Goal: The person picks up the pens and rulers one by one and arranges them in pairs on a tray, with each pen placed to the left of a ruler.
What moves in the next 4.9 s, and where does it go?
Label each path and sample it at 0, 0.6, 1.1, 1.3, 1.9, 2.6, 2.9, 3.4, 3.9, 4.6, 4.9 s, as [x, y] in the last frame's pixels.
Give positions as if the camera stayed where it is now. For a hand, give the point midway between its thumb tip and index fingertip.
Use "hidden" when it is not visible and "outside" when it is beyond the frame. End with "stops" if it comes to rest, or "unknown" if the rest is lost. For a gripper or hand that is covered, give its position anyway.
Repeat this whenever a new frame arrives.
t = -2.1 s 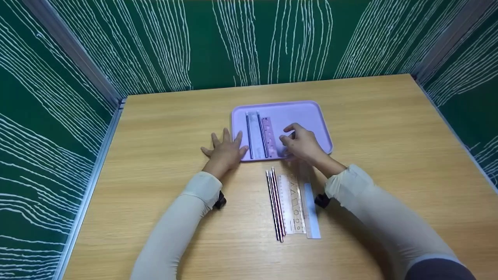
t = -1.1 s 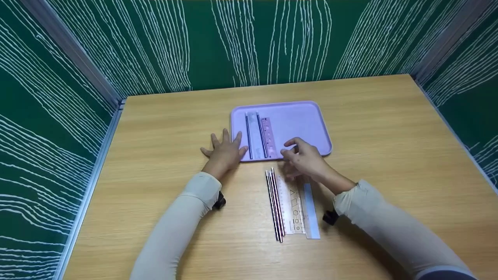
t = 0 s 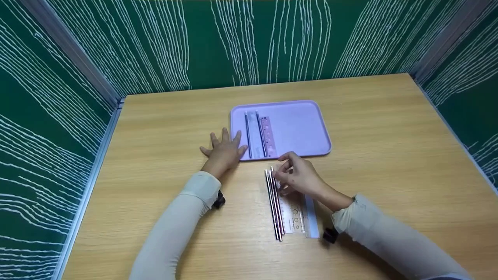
red striped pencil: [278, 201] [278, 201] [278, 201] [278, 201] [278, 202] [278, 202] [278, 201] [278, 196] [277, 189] [281, 183] [282, 177]
right hand: [285, 166] [282, 172] [282, 176] [281, 177] [280, 180] [281, 181] [281, 180] [282, 177] [281, 174] [285, 166] [288, 167]

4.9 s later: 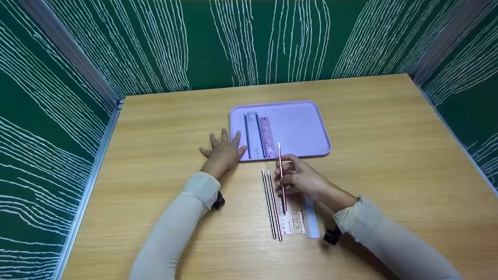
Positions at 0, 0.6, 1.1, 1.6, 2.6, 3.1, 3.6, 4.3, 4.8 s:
red striped pencil: [282, 178] [279, 168] [280, 160] [280, 149] [281, 132] [280, 127] [277, 129] [276, 133] [275, 134]
right hand: [288, 168] [286, 161] [287, 152] [287, 142] [289, 125] [289, 122] [286, 127] [286, 133] [286, 134]

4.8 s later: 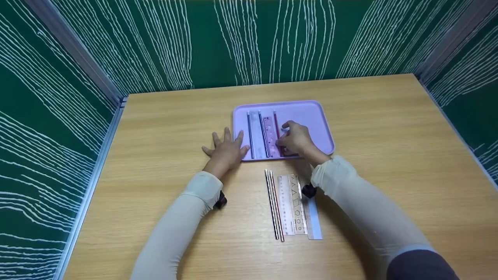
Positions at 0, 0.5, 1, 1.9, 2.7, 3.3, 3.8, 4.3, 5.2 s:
right hand: [289, 134] [292, 135] [296, 133] [307, 140] [316, 151] [316, 163] [315, 169] [314, 175] [315, 173]

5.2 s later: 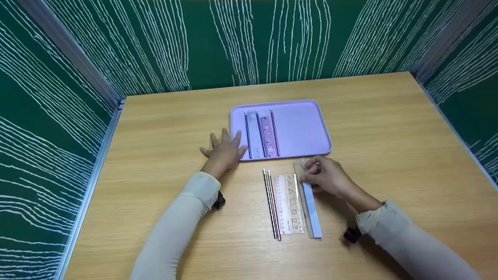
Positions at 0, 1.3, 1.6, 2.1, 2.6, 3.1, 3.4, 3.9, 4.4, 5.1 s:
light blue and clear ruler: [308, 199] [301, 185] [302, 178] [300, 174] [298, 166] [295, 152] [294, 145] [292, 137] [289, 132] [287, 127]
right hand: [313, 172] [313, 167] [313, 159] [311, 160] [309, 148] [306, 135] [305, 128] [304, 122] [301, 116] [298, 112]

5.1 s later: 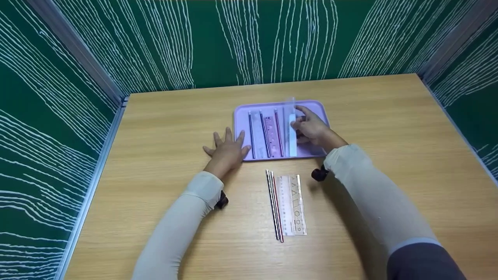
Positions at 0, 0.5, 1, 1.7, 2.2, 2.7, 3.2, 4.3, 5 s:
right hand: [303, 112] [301, 115] [298, 122] [299, 125] [302, 125] [301, 127] [296, 138] [283, 167] [280, 176]

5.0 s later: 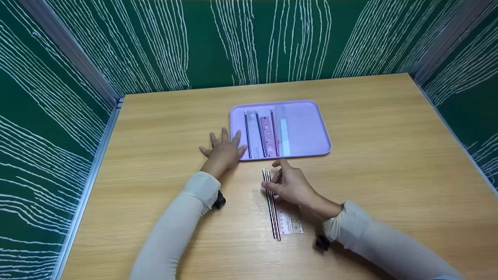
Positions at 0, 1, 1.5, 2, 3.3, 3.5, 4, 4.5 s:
red striped pencil: [274, 205] [276, 203] [276, 201] [278, 194] [293, 171] [295, 164] [295, 152] [296, 140]
right hand: [277, 175] [280, 179] [279, 178] [281, 172] [298, 150] [300, 145] [301, 133] [303, 122]

